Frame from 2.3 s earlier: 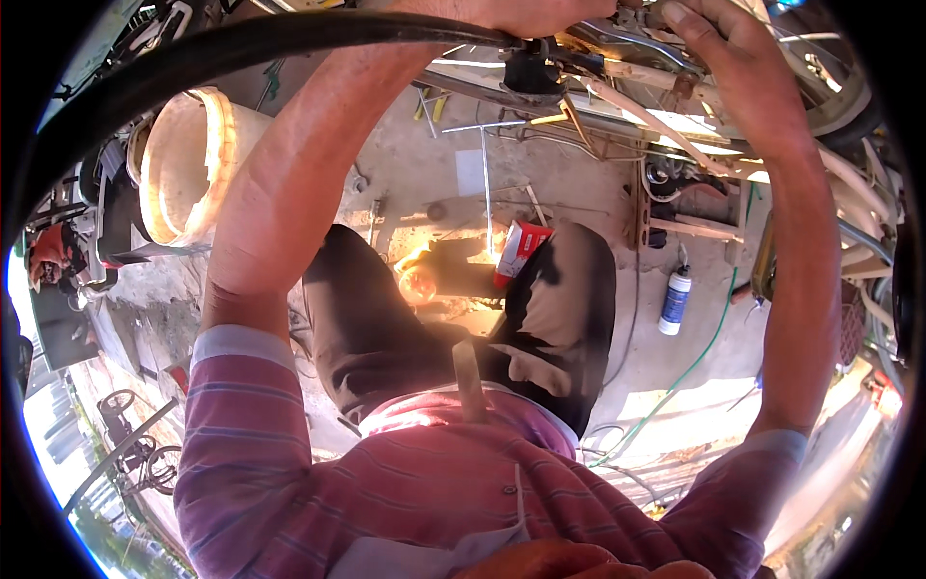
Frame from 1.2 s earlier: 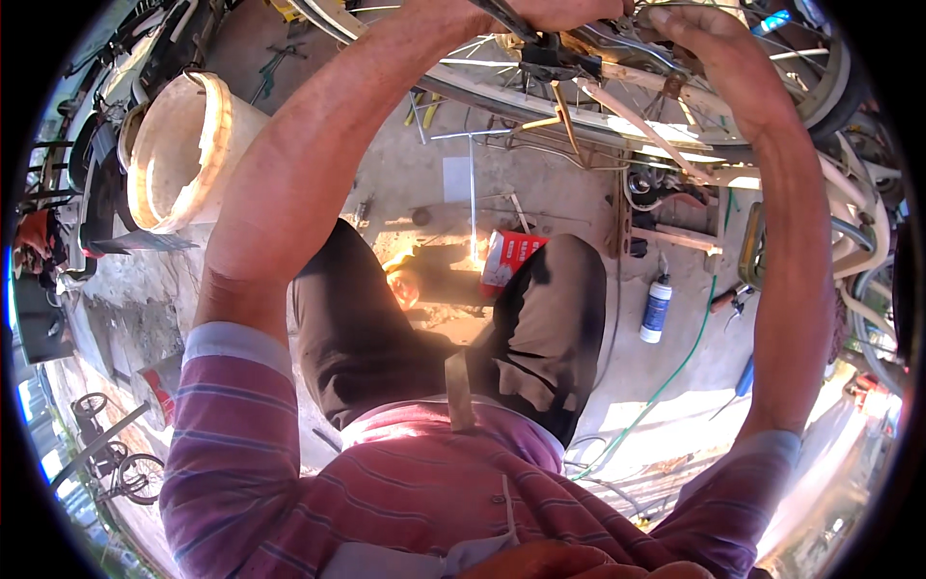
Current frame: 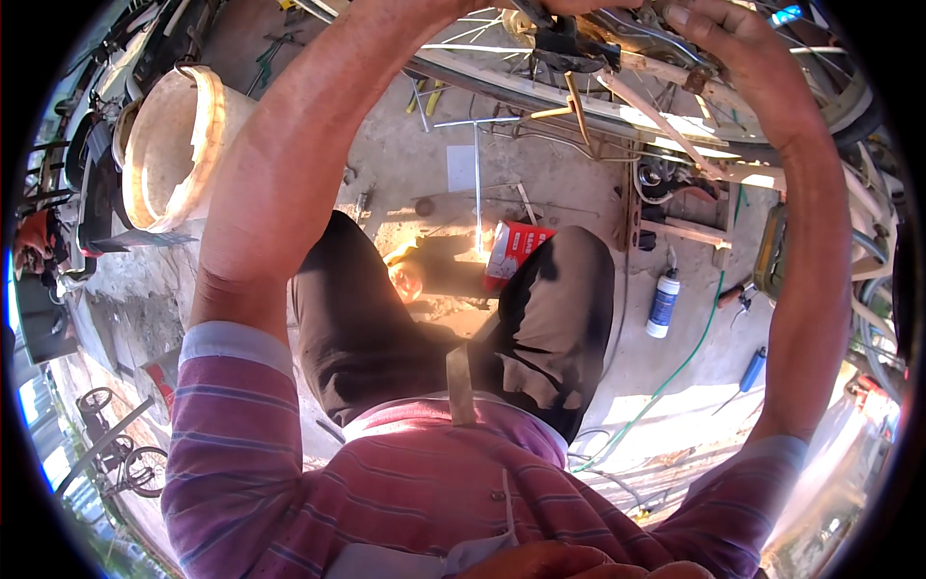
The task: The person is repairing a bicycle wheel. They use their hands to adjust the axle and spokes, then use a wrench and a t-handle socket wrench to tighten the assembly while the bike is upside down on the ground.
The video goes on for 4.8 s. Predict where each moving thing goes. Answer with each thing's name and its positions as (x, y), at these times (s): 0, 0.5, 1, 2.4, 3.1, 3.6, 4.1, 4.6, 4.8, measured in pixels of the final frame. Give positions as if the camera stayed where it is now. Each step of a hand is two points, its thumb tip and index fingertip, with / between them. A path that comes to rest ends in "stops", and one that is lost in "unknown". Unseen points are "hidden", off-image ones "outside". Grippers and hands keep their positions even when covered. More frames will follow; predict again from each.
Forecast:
left hand: outside/(624, 13) (635, 0)/(641, 17) outside/(633, 9) (658, 4)/(642, 17) (644, 3)/(626, 13) (651, 6)/(626, 14) (627, 10)/(614, 12) (605, 26)/(616, 16) (598, 23)/(612, 15)
right hand: (670, 15)/(672, 18) (681, 21)/(678, 28) (672, 38)/(663, 14) (689, 33)/(678, 21) (672, 27)/(654, 12) (669, 26)/(667, 22) (668, 37)/(657, 20) (676, 43)/(685, 26) (683, 52)/(696, 29)

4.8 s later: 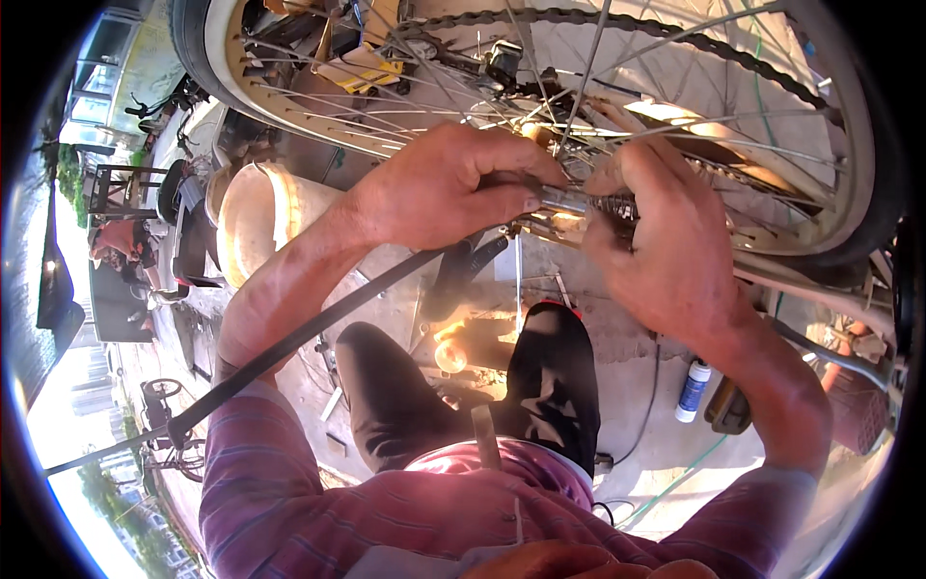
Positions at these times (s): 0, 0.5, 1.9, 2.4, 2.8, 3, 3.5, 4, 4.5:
left hand: (526, 202)/(547, 182) (511, 212)/(550, 188) (549, 180)/(577, 156) (548, 182)/(575, 160) (553, 185)/(579, 161) (556, 184)/(584, 163) stops
right hand: (609, 213)/(617, 188) (604, 221)/(612, 197) (654, 396)/(653, 376) (594, 266)/(592, 244) (595, 232)/(612, 215) (588, 213)/(607, 206) (584, 193)/(603, 187) (585, 200)/(602, 192) (580, 194)/(600, 187)

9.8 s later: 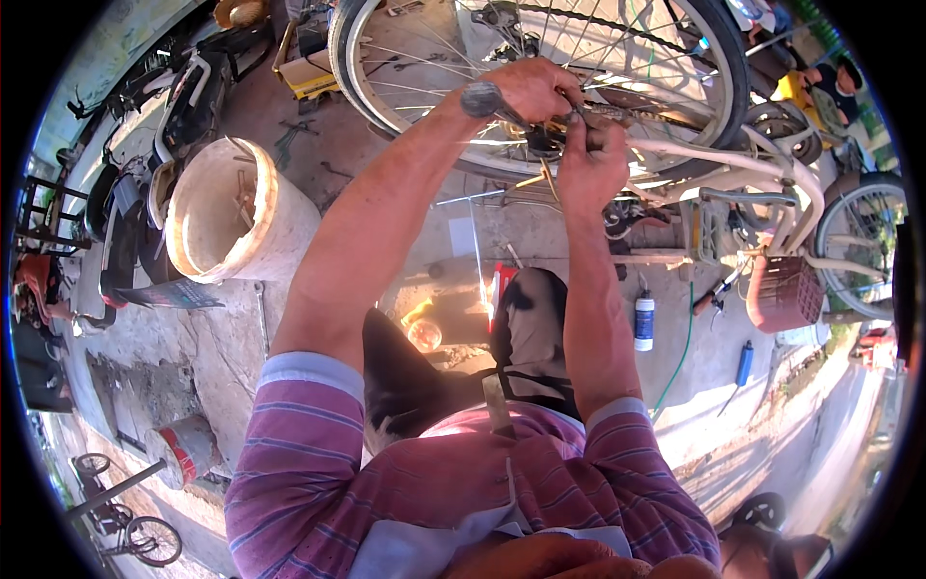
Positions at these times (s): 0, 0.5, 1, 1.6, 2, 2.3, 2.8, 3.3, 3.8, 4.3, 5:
left hand: (566, 111)/(576, 103) (565, 110)/(576, 102) (565, 110)/(574, 103) (566, 110)/(575, 102) (564, 110)/(574, 104) (573, 105)/(577, 102) (567, 102)/(564, 104) (577, 105)/(575, 111) (573, 100)/(576, 104) (580, 109)/(581, 124) (569, 108)/(577, 107)

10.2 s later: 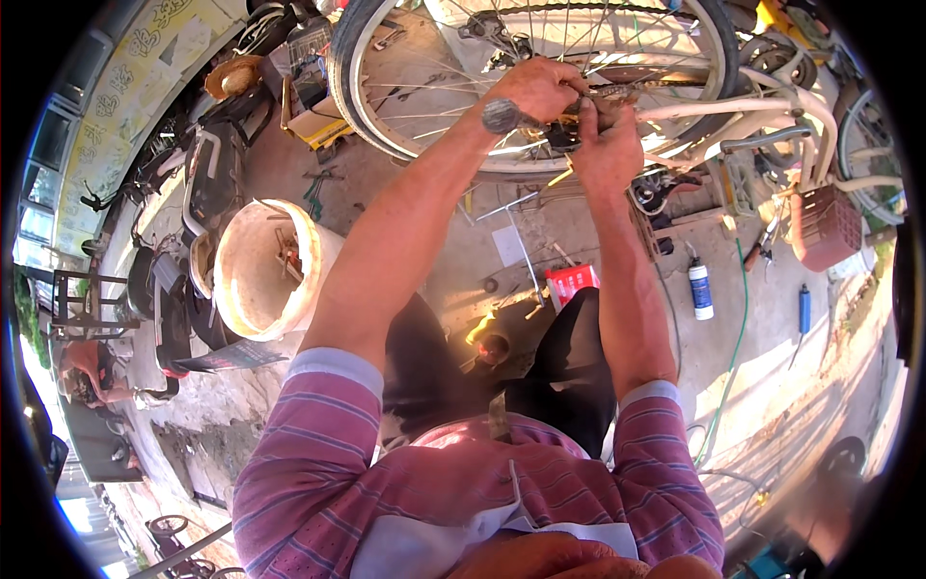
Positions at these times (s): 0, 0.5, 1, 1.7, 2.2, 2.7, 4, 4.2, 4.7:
silver T-handle socket wrench: (521, 248) (521, 248) (521, 248) (518, 245) (514, 255) (694, 204) (624, 233) (621, 226) (617, 218)
right hand: (586, 105)/(597, 109) (585, 103)/(595, 106) (591, 104)/(596, 111) (515, 267)/(524, 255) (507, 249)/(498, 253) (669, 217)/(664, 215) (643, 352)/(631, 320) (642, 327)/(630, 296) (638, 310)/(634, 281)

